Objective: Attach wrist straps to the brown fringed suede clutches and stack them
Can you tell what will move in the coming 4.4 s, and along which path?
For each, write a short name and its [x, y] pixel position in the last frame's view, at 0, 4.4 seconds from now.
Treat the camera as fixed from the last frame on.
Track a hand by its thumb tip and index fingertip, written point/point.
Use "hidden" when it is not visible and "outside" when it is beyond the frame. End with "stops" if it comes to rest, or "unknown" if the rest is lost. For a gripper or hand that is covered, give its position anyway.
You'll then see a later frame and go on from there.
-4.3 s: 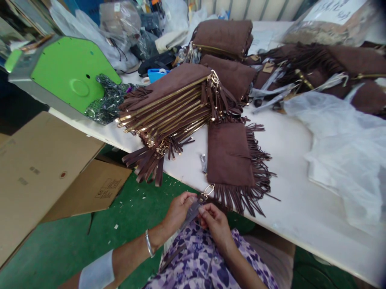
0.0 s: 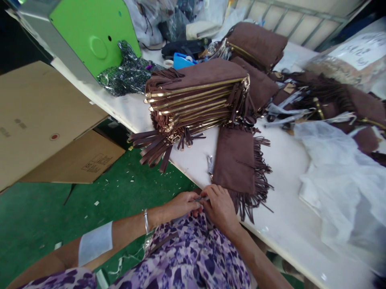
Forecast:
right hand: [203, 199]/[203, 197] [272, 239]/[267, 235]

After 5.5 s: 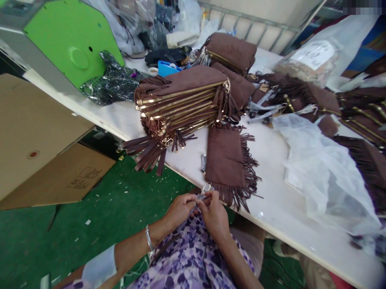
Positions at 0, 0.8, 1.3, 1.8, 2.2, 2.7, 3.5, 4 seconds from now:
brown wrist strap with gold clasp: [198, 201] [197, 220] [199, 221] [195, 214] [189, 214] [189, 210] [189, 205] [185, 210]
clear plastic strap sleeve: [199, 199] [196, 223] [199, 226] [194, 218] [187, 218] [187, 214] [187, 207] [183, 214]
right hand: [200, 200]/[206, 196] [203, 200]/[206, 193] [204, 201]/[203, 192] [201, 199]/[200, 189] [200, 198]/[199, 187] [206, 199]/[209, 183] [218, 178]/[219, 166] [218, 182]/[218, 168]

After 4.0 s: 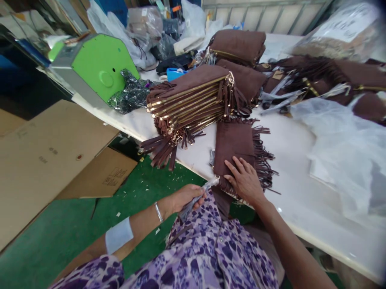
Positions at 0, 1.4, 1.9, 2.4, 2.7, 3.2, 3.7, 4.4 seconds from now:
brown fringed suede clutch: [236, 149] [368, 173] hidden hidden hidden outside stops
brown fringed suede clutch: [192, 80] [192, 80] [192, 80] [192, 80] [181, 98] [192, 109] [213, 147] [235, 154]
right hand: [227, 176]/[226, 162] outside unknown

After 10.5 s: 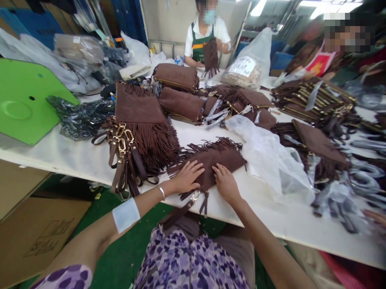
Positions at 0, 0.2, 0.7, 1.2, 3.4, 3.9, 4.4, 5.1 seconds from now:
translucent white plastic bag: [271, 159] [271, 159] [271, 159] [271, 159] [267, 154] [264, 153] [264, 154] [275, 166]
left hand: [198, 186]/[205, 171] [179, 186]/[192, 172] [168, 192]/[185, 188] [181, 196]/[195, 189] [255, 183]/[260, 182] [253, 183]/[258, 182] [265, 181]/[273, 176] [273, 213]/[271, 206]
right hand: [217, 176]/[213, 167] [217, 176]/[213, 168] [211, 178]/[207, 170] [199, 203]/[201, 199] unknown

